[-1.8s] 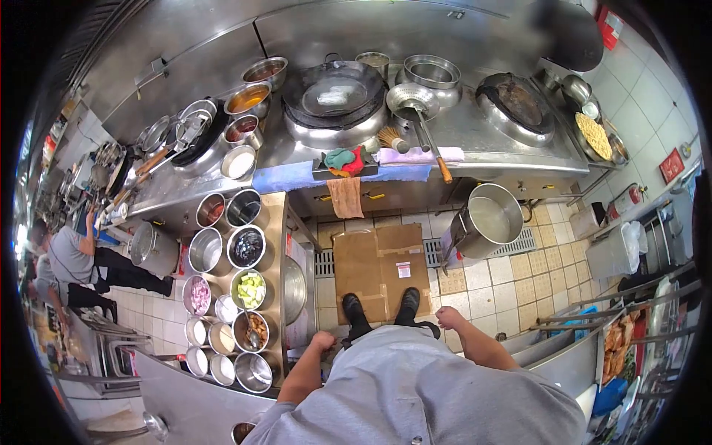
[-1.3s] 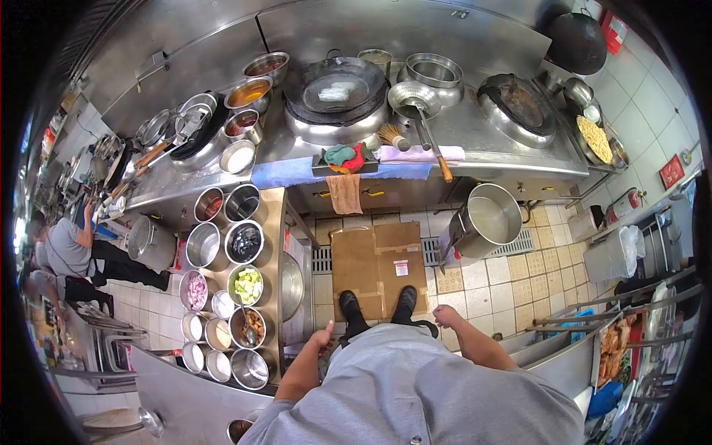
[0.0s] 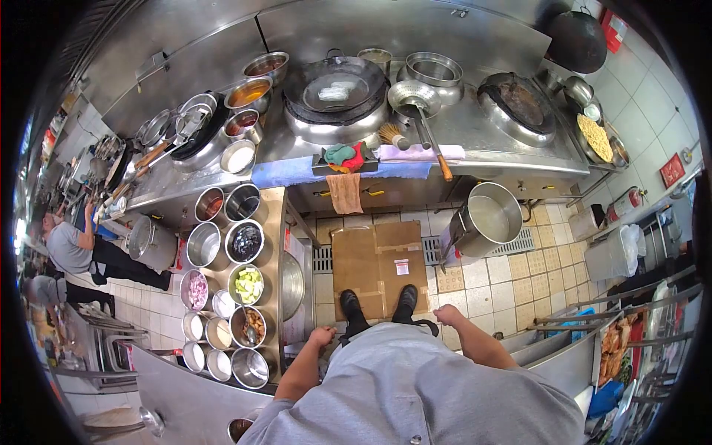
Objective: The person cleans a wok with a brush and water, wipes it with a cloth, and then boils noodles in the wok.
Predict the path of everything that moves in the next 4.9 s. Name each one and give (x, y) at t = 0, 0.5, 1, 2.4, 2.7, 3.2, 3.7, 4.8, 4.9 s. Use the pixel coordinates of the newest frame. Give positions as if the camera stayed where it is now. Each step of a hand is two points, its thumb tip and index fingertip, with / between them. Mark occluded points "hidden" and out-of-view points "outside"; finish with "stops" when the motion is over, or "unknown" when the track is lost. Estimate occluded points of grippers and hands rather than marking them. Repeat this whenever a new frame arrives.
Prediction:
left hand: (336, 329)/(333, 336) (337, 329)/(333, 334) (336, 329)/(333, 334) (334, 329)/(333, 334) (335, 330)/(333, 334) (335, 329)/(333, 335) (335, 330)/(334, 333) (340, 299)/(338, 298) (362, 298)/(358, 285)
right hand: (435, 312)/(438, 321) (434, 312)/(437, 320) (434, 313)/(437, 321) (434, 317)/(439, 321) (434, 319)/(438, 321) (433, 315)/(437, 323) (432, 317)/(436, 324) (416, 297)/(420, 299) (403, 298)/(407, 300)

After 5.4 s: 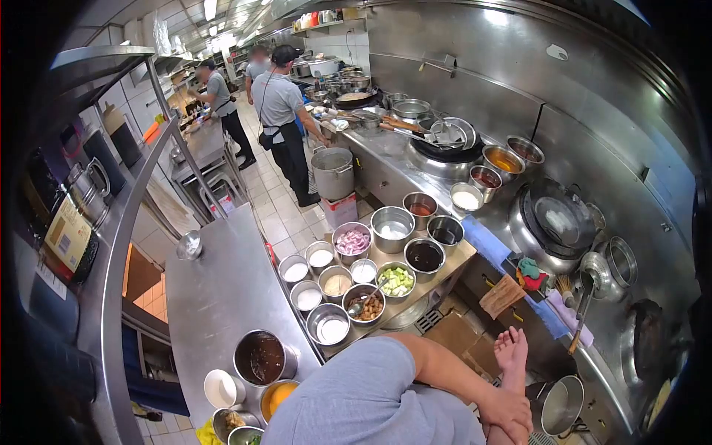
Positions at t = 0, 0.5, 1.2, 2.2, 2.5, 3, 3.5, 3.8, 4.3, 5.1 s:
left hand: (496, 433)/(522, 435) (487, 398)/(499, 395) (514, 382)/(524, 382) (523, 438)/outside (497, 444)/(515, 443) (412, 361)/(409, 354) (392, 379)/(389, 374) (424, 354)/(422, 351) (398, 378)/(396, 375) (414, 377)/(410, 375)
right hand: (518, 331)/(510, 332) (483, 356)/(488, 350) (509, 347)/(513, 342) (526, 335)/(525, 334) (483, 352)/(484, 349) outside (452, 428)/(450, 431) (471, 390)/(471, 390) outside (461, 428)/(459, 429)

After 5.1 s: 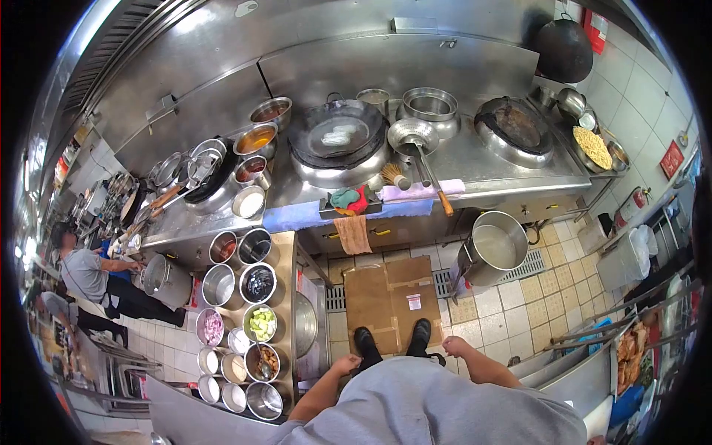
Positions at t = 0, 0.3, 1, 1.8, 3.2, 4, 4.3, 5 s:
left hand: (361, 361)/(359, 361) (346, 371)/(343, 372) (353, 361)/(352, 362) stops

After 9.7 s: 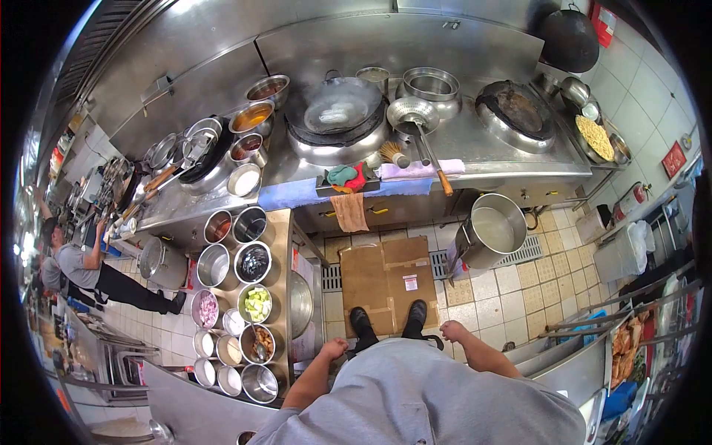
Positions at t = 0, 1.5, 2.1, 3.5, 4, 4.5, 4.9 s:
right hand: (447, 340)/(441, 331) (443, 334)/(444, 331) (441, 324)/(444, 328) (447, 329)/(447, 332) (444, 326)/(446, 330) (434, 336)/(434, 337) (450, 337)/(444, 333)

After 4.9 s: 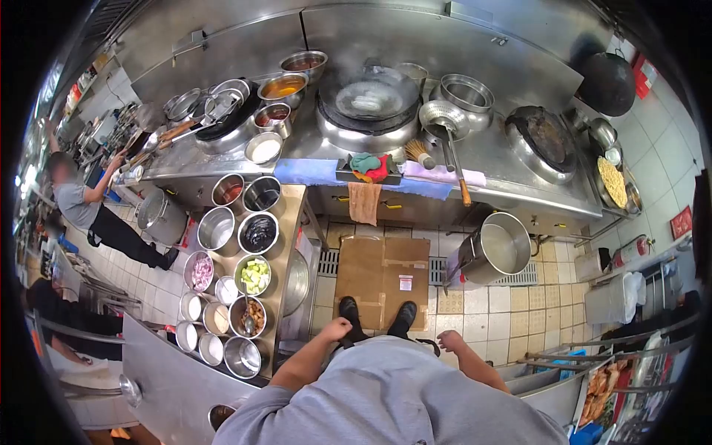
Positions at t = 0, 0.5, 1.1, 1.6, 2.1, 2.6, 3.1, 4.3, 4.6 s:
long metal ladle with wooden handle: (456, 161) (456, 161) (456, 114) (399, 98) (382, 97) (399, 101) (382, 115) (379, 97) (390, 91)
left hand: (352, 326)/(352, 324) (331, 326)/(329, 327) (333, 299)/(332, 298) (333, 245)/(333, 247) (330, 250)/(327, 253) (329, 251)/(326, 255) (328, 263)/(326, 264) (327, 255)/(325, 259) (328, 267)/(325, 269)
right hand: (438, 344)/(433, 340) (476, 234)/(467, 238) (460, 149)/(460, 149) (404, 118)/(406, 120) (401, 108)/(392, 111) (407, 118)/(409, 113) (387, 126)/(391, 123) (387, 120)/(392, 112) (397, 112)/(402, 106)

